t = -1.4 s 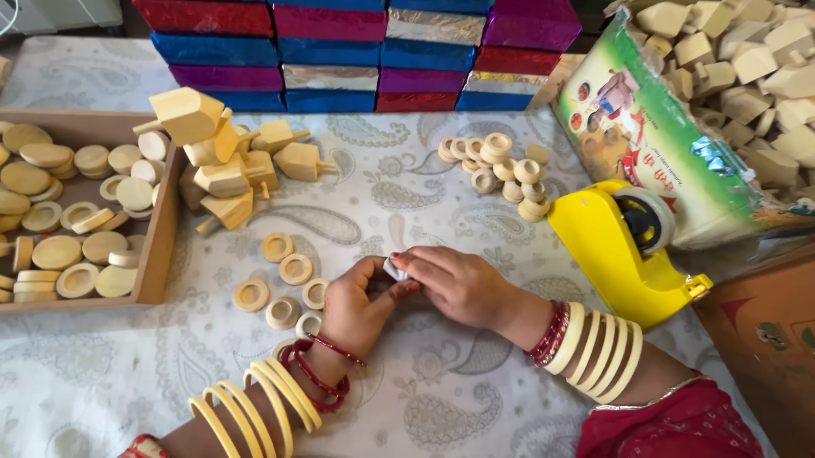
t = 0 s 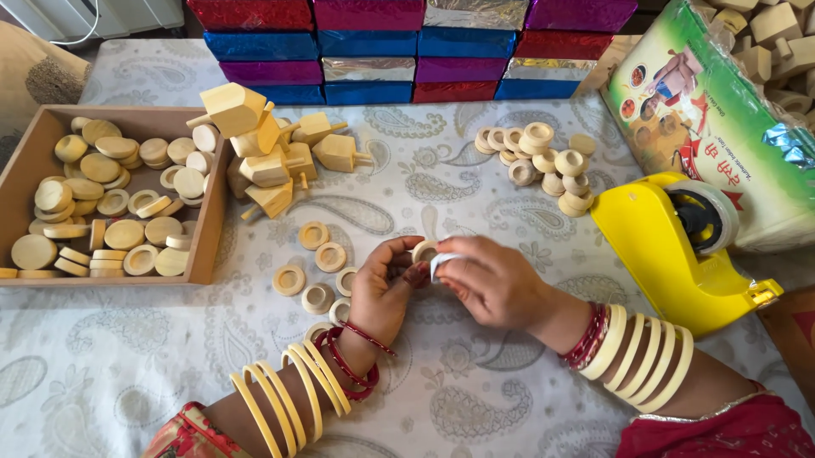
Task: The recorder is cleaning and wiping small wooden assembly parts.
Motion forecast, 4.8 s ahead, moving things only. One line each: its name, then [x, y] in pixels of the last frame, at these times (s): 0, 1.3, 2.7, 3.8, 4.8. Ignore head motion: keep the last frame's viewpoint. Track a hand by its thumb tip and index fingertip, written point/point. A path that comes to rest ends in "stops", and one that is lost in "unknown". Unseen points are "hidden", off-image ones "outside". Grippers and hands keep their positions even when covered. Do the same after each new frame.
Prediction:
small white wiping cloth: [443, 263] [470, 264] [438, 246] hidden [434, 245]
small round wooden wheel: [424, 253] [445, 264] hidden [595, 142] [574, 152]
left hand: [422, 266]/[419, 243] [441, 285]/[433, 271] [391, 256]/[390, 236] [599, 125]/[607, 122] [366, 301]/[362, 257]
right hand: [452, 274]/[441, 265] [457, 274]/[436, 251] [447, 254]/[426, 231] [446, 262]/[430, 233] [443, 254]/[432, 244]

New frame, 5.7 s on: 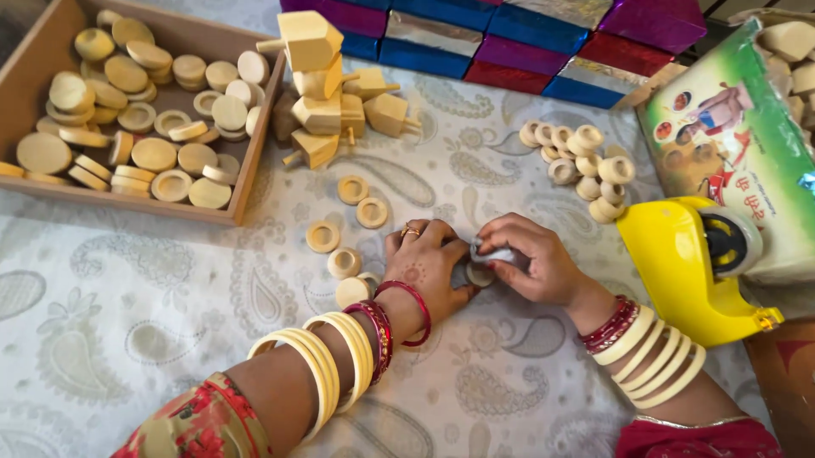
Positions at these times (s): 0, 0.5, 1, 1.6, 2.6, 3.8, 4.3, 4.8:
small white wiping cloth: [492, 253] [473, 263] [506, 280] [461, 264] [483, 242] [512, 245] [495, 237] [487, 252]
small round wooden wheel: [480, 272] [458, 268] [465, 267] hidden [460, 253] [468, 242] [475, 240] [474, 245]
left hand: [473, 289]/[467, 252] [465, 289]/[465, 252] [474, 291]/[468, 256] [463, 296]/[465, 251] [452, 265]/[460, 235] [463, 255]/[462, 238] [465, 258]/[472, 241] [471, 268]/[468, 253]
right hand: [491, 266]/[487, 253] [489, 282]/[474, 269] [490, 253]/[484, 261] [499, 282]/[475, 280] [486, 266]/[484, 232] [505, 246]/[513, 234] [486, 250]/[469, 225] [502, 258]/[478, 226]

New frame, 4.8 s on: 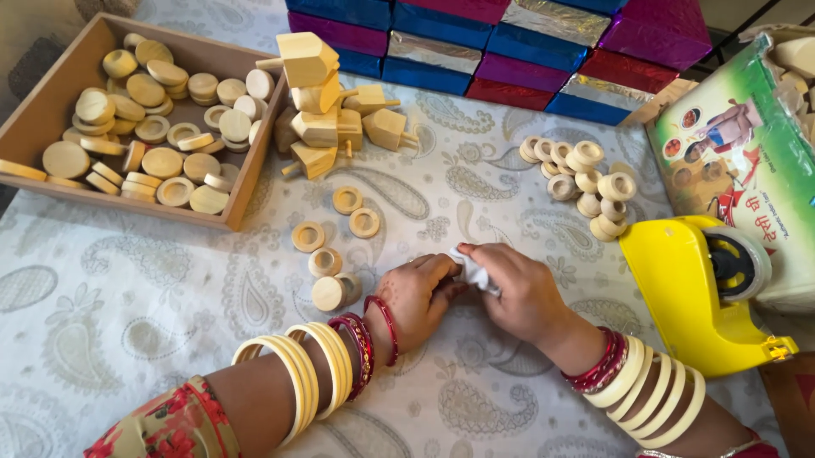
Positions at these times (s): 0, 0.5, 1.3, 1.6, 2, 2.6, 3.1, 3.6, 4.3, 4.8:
small white wiping cloth: [472, 271] [476, 276] [490, 255] [488, 289] [513, 268] [581, 240] [637, 216] [639, 212] [642, 206] [614, 212]
small round wooden wheel: [618, 186] [618, 186] [618, 186] [618, 186] [618, 186] [618, 186] [618, 186] [618, 186] [618, 186] [595, 196]
small round wooden wheel: [460, 265] [460, 270] [453, 252] [441, 247] [459, 280] [462, 281] [617, 195] [588, 217] [575, 212] [575, 212]
left hand: [457, 287]/[454, 272] [461, 282]/[453, 265] [444, 261]/[441, 249] [429, 246]/[431, 231] [444, 292]/[463, 275] [446, 271]/[439, 239] [451, 276]/[440, 236] [454, 278]/[443, 237] stops
right hand: [488, 278]/[463, 246] [487, 282]/[466, 249] [479, 269]/[471, 247] [461, 290]/[473, 279] [493, 265]/[490, 227] [470, 302]/[468, 267] [609, 215]/[628, 183] [604, 227]/[589, 206] [616, 197]/[641, 160] [589, 213]/[598, 177]

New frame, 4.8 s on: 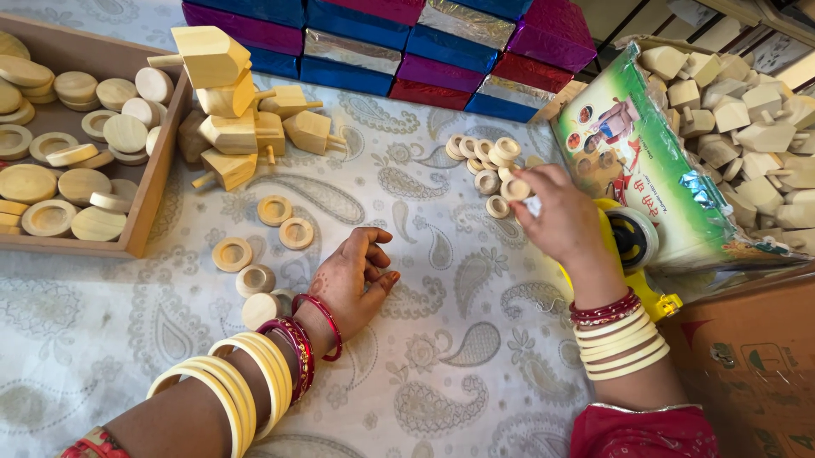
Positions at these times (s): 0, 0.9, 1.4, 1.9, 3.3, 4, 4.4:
small white wiping cloth: [532, 204] [544, 193] [540, 189] [572, 189] [430, 284] [389, 296] [412, 301]
small round wooden wheel: [516, 190] [530, 178] [520, 169] [527, 182] stops
small round wooden wheel: [297, 233] [297, 233] [297, 233] [297, 233] [378, 298] [385, 297] [388, 297]
left hand: [394, 278]/[383, 239] [394, 276]/[382, 238] [394, 276]/[382, 238] [394, 278]/[382, 239] [399, 327]/[394, 270] [382, 320]/[391, 281] [389, 317]/[396, 276]
right hand: [511, 205]/[517, 172] [526, 188]/[538, 160] [519, 180]/[534, 152] [557, 184]/[558, 157] [447, 297]/[447, 276] [403, 329]/[398, 304] [406, 311]/[409, 293]

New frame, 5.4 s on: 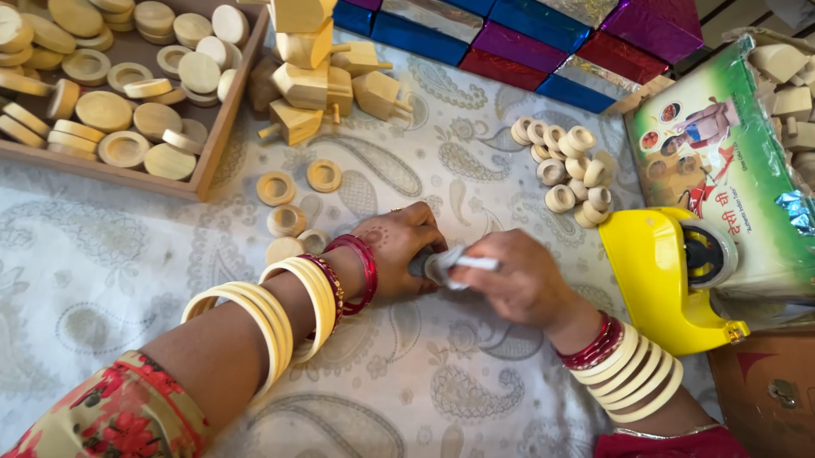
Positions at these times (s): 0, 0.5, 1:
small white wiping cloth: [461, 266] [448, 278] [451, 273]
right hand: [479, 270]/[460, 270] [466, 287]/[455, 268] [452, 297]/[443, 273]

